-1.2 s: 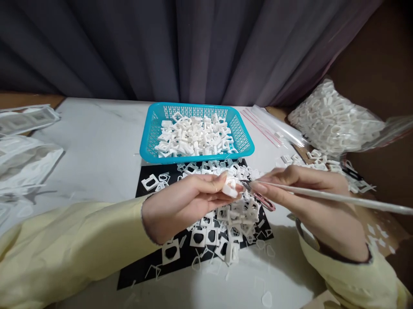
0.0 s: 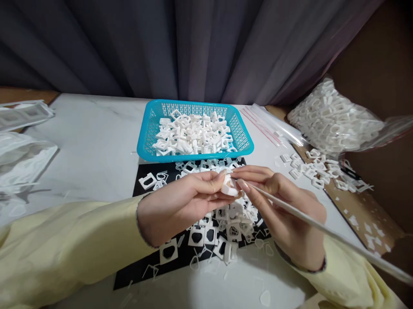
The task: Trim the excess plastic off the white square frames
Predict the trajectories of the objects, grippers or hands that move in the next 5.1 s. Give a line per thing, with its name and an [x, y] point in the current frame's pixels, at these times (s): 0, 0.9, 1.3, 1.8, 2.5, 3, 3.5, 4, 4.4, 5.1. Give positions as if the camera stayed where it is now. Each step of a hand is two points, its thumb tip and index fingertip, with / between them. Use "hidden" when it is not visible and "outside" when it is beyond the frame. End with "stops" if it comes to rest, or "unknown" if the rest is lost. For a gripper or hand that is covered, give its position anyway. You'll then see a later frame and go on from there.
white-handled craft knife: [319, 226] [318, 201] [324, 205] [313, 194] [324, 214] [350, 229] [364, 247] [323, 253] [332, 242] [332, 242]
white square plastic frame: [229, 185] [228, 184] [228, 184] [229, 186] [230, 185] [241, 174] [244, 177] [236, 185] [235, 189] [230, 190]
left hand: [230, 180]/[240, 178] [228, 178]/[245, 175] [227, 178]/[240, 176] [228, 179]/[238, 181] [232, 178]/[226, 184] [239, 169]/[244, 174] [238, 172]/[245, 173] [239, 175]/[241, 185] [238, 177]/[239, 182] [237, 178]/[233, 181]
right hand: [247, 192]/[255, 205] [247, 187]/[267, 203] [249, 187]/[265, 201] [246, 183]/[268, 200] [253, 187]/[265, 202] [260, 194]/[279, 210] [266, 199]/[282, 217] [256, 202]/[265, 219] [258, 198]/[276, 220] [257, 201]/[272, 221]

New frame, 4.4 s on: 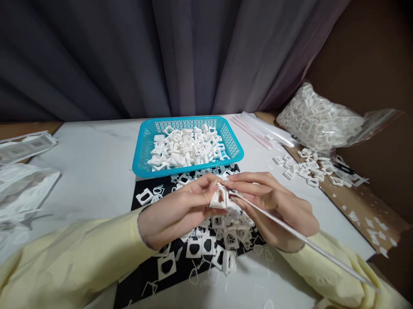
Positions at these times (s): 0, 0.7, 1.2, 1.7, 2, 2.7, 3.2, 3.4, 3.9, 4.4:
white-handled craft knife: [300, 238] [300, 238] [310, 236] [301, 248] [298, 248] [254, 241] [267, 192] [318, 178] [301, 188] [283, 144]
white square plastic frame: [219, 197] [214, 198] [221, 202] [219, 199] [219, 196] [215, 192] [218, 188] [218, 186] [219, 181] [267, 162]
left hand: [221, 186]/[221, 190] [220, 186]/[217, 190] [222, 186]/[216, 195] [221, 187]/[212, 200] [220, 184]/[211, 198] [215, 183]/[210, 195] [217, 179]/[213, 189] [215, 176]/[213, 185] [218, 177]/[218, 184] [221, 195]/[209, 205]
right hand: [239, 204]/[253, 223] [238, 207]/[250, 224] [244, 205]/[250, 219] [241, 213]/[251, 226] [241, 208]/[247, 224] [226, 202]/[221, 205] [241, 162]/[238, 170] [254, 158]/[267, 170] [232, 188]/[249, 200] [267, 153]/[270, 156]

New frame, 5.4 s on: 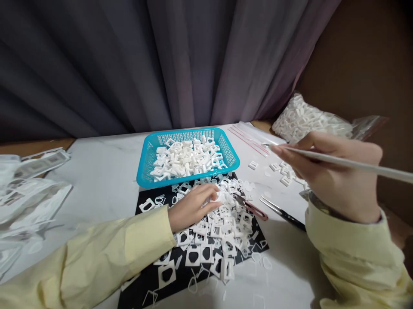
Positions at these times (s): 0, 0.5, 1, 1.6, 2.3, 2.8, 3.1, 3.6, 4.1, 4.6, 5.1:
white-handled craft knife: [339, 160] [273, 186] [289, 241] [278, 222] [281, 216] [273, 184] [261, 181] [250, 185] [255, 180] [253, 184] [268, 210]
white square plastic frame: hidden [210, 188] [214, 201] [214, 192] [206, 189] [206, 192] [207, 194] [210, 192] hidden hidden hidden
left hand: [220, 203]/[217, 205] [205, 185]/[210, 187] [217, 204]/[214, 207] [219, 193]/[211, 201] [208, 181]/[214, 195] [209, 183]/[214, 197] [211, 184]/[213, 200] [211, 183]/[216, 196] [195, 156]/[189, 159] [223, 197]/[212, 204] [231, 194]/[227, 192]
right hand: [277, 151]/[295, 164] [233, 201]/[246, 208] [234, 216]/[223, 222] [230, 205]/[217, 205] [227, 197]/[231, 212] [223, 196]/[239, 205] [219, 198]/[243, 203] [219, 204]/[244, 208] [237, 184]/[239, 188] [233, 185]/[235, 192] [237, 200]/[238, 204]

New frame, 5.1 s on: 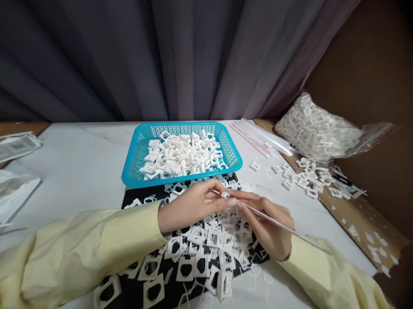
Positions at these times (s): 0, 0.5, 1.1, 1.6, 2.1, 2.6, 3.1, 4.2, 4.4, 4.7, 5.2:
white-handled craft knife: [279, 224] [280, 227] [264, 255] [269, 203] [263, 203] [261, 203] [279, 206] [286, 223] [288, 223] [296, 231] [283, 254]
white square plastic frame: [225, 197] [223, 205] [222, 205] [224, 205] [224, 214] [224, 214] [228, 195] [229, 204] [230, 205] [231, 206] [231, 207]
left hand: [236, 202]/[230, 199] [230, 197]/[218, 205] [230, 195]/[220, 208] [234, 202]/[221, 214] [234, 207]/[228, 220] [235, 204]/[231, 216] [234, 198]/[227, 196] [231, 205]/[227, 214] [231, 208]/[227, 216] [230, 210]/[228, 219] [225, 209]/[230, 222]
right hand: [241, 208]/[243, 215] [241, 213]/[251, 223] [234, 217]/[235, 228] [238, 210]/[257, 219] [236, 212]/[256, 219] [234, 210]/[257, 218] [241, 202]/[256, 216] [240, 214]/[246, 221] [241, 213]/[246, 220] [243, 214]/[249, 223] [243, 214]/[231, 212]

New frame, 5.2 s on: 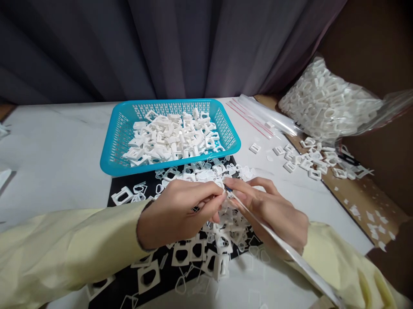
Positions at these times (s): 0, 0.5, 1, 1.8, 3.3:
white-handled craft knife: [285, 246] [317, 246] [295, 252] [325, 250] [292, 249]
white square plastic frame: [226, 195] [230, 203] [231, 206] [226, 200] [227, 199]
left hand: [219, 197]/[224, 210] [220, 198]/[231, 204] [217, 203]/[228, 216] [220, 192]/[226, 197] [222, 193]/[226, 202]
right hand: [240, 201]/[226, 200] [247, 213]/[238, 215] [250, 203]/[227, 189] [250, 212]/[253, 227] [242, 201]/[235, 211]

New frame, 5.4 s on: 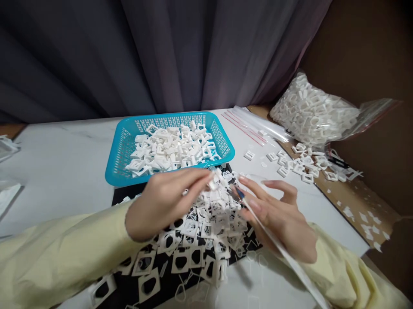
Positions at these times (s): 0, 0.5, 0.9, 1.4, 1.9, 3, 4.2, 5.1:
white-handled craft knife: hidden [283, 229] [281, 221] [273, 204] [273, 205] [280, 203] [239, 159] [242, 156]
white square plastic frame: [214, 180] [180, 140] hidden hidden hidden hidden hidden hidden
white square plastic frame: hidden hidden hidden hidden hidden [204, 182] [196, 186] [196, 185]
left hand: [206, 180]/[212, 178] [183, 140]/[183, 143] [179, 219]/[189, 223] [203, 196]/[223, 188] [220, 193]/[218, 195] [209, 174]/[199, 189] [204, 177]/[198, 194] [205, 170]/[195, 192]

